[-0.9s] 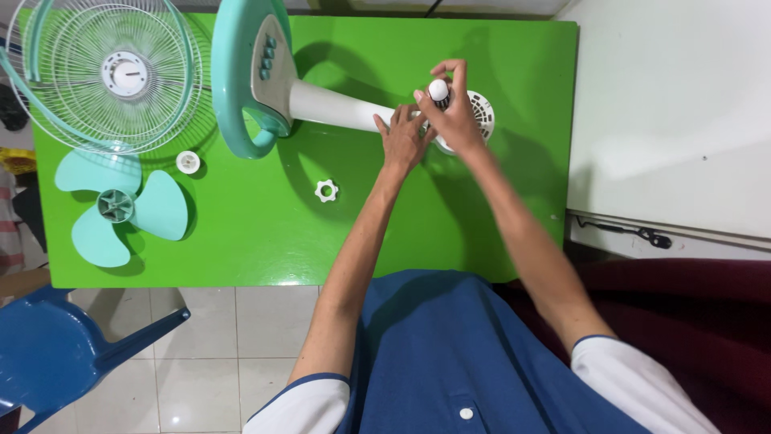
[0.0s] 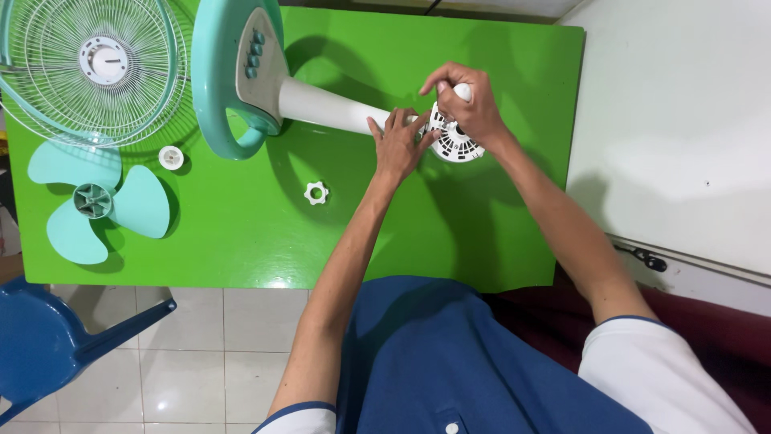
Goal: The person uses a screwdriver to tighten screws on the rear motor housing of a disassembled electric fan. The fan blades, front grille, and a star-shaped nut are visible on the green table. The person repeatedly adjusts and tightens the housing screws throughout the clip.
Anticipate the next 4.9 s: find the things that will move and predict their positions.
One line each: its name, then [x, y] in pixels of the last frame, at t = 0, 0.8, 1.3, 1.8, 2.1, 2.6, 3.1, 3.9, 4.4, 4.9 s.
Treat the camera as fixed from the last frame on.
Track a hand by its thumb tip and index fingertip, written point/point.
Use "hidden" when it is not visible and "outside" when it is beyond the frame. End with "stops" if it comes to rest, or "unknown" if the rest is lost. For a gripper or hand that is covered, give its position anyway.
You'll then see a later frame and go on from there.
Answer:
screwdriver with stars-and-stripes handle: [459, 98] [457, 91] [459, 99] [458, 96] [456, 103] [454, 105] [452, 105] [457, 104] [542, 132] [488, 158]
right hand: [436, 85]/[427, 92] [447, 84]/[444, 69] [434, 98]/[449, 99] [440, 77]/[448, 108] [441, 81]/[443, 113] [441, 79]/[437, 108] [448, 74]/[437, 98] [458, 66]/[444, 89] [601, 87]/[581, 118] [474, 159]/[476, 151]

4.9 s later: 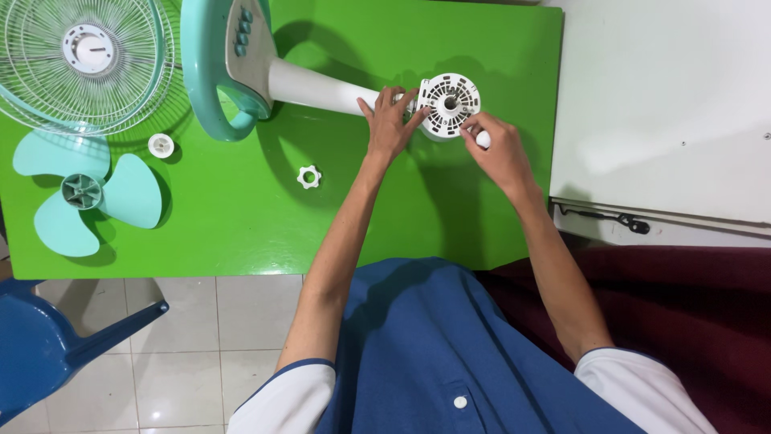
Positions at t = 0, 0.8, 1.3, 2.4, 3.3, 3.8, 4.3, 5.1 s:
screwdriver with stars-and-stripes handle: [477, 135] [481, 101] [473, 98] [475, 97] [503, 93] stops
left hand: [428, 112]/[416, 92] [430, 111]/[416, 93] [430, 111]/[416, 92] [431, 110]/[416, 91] [431, 118]/[436, 109] [440, 124]/[437, 114] stops
right hand: [463, 137]/[465, 128] [481, 99]/[502, 66] [471, 96]/[488, 64] [474, 91]/[491, 63] [518, 83]/[546, 60] [518, 85]/[542, 64] [515, 85]/[539, 66] [515, 86]/[540, 70]

